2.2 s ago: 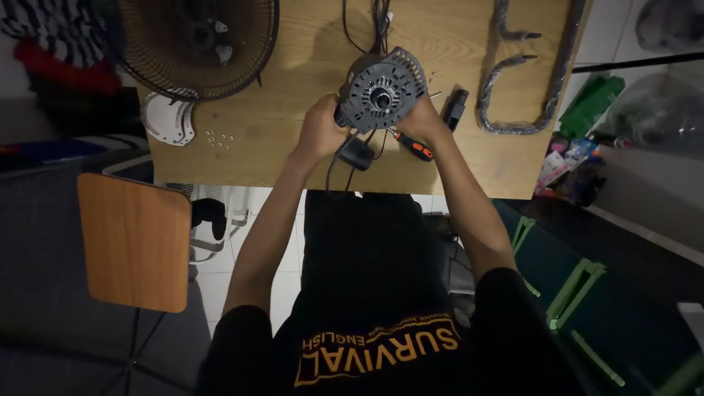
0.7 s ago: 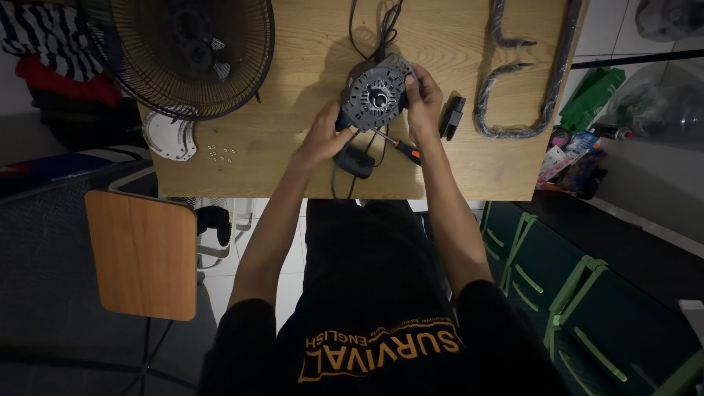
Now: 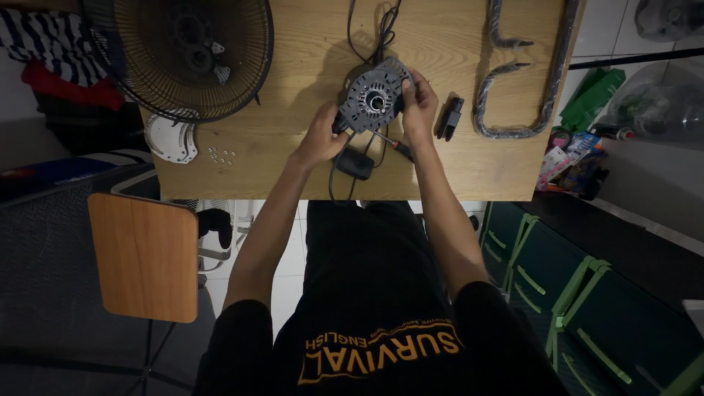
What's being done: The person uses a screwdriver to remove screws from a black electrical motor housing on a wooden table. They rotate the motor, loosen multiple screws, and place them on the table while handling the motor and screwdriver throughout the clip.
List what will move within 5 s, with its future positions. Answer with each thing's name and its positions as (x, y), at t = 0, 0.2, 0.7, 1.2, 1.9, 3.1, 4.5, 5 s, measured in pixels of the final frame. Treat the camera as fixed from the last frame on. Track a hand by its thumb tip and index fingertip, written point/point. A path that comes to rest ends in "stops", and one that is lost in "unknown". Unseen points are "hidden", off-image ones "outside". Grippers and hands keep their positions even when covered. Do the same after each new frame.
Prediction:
left hand: (342, 131)/(340, 113) (343, 132)/(341, 118) (351, 129)/(349, 114) (351, 114)/(334, 112) stops
right hand: (405, 80)/(405, 69) (405, 81)/(405, 69) (404, 81)/(402, 70) (403, 80)/(403, 70) (402, 82)/(400, 70) (401, 82)/(401, 71) (458, 67)/(459, 63) (437, 87)/(430, 76)

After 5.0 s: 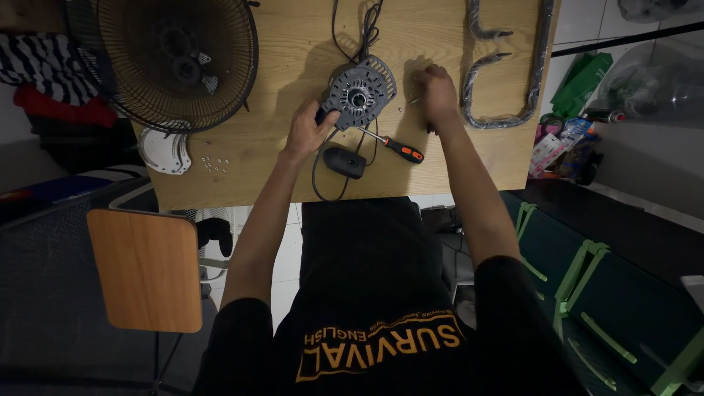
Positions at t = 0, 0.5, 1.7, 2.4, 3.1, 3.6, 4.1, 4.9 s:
small silver screw: hidden hidden (389, 96) (375, 85) (368, 85) (363, 84) (365, 85) hidden
right hand: (423, 83)/(416, 73) (423, 83)/(415, 76) (395, 105)/(396, 96) (379, 90)/(380, 80) (410, 108)/(408, 107) (364, 89)/(364, 79) (370, 92)/(371, 77) (375, 75)/(379, 60)

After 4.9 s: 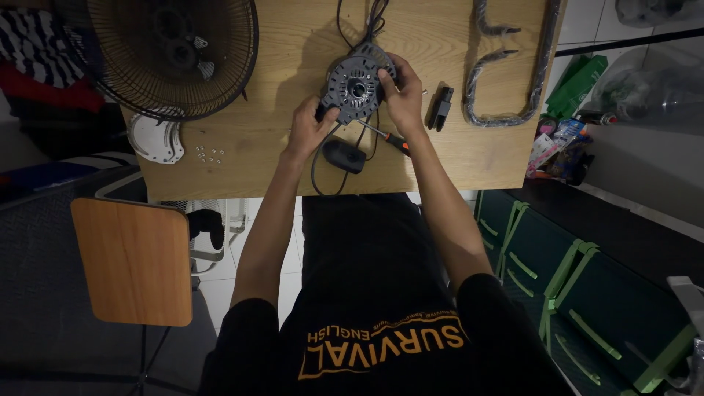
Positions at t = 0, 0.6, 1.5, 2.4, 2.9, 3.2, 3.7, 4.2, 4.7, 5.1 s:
orange and black screwdriver: (393, 140) (392, 139) (415, 89) (409, 84) (401, 81) (402, 80) (402, 79) (398, 82) (393, 85) (385, 84)
left hand: (339, 108)/(325, 109) (339, 107)/(323, 109) (340, 106)/(326, 106) (342, 107)/(327, 108) (341, 107)/(326, 107) (341, 106)/(325, 108) (341, 105)/(327, 108) (342, 105)/(328, 107) (343, 108)/(330, 99) (340, 105)/(331, 93)
right hand: (380, 69)/(384, 54) (397, 153)/(408, 138) (427, 104)/(424, 79) (419, 94)/(409, 78) (409, 99)/(408, 67) (412, 95)/(410, 68) (408, 95)/(407, 70) (414, 101)/(401, 76) (386, 96)/(399, 68) (381, 92)/(389, 65)

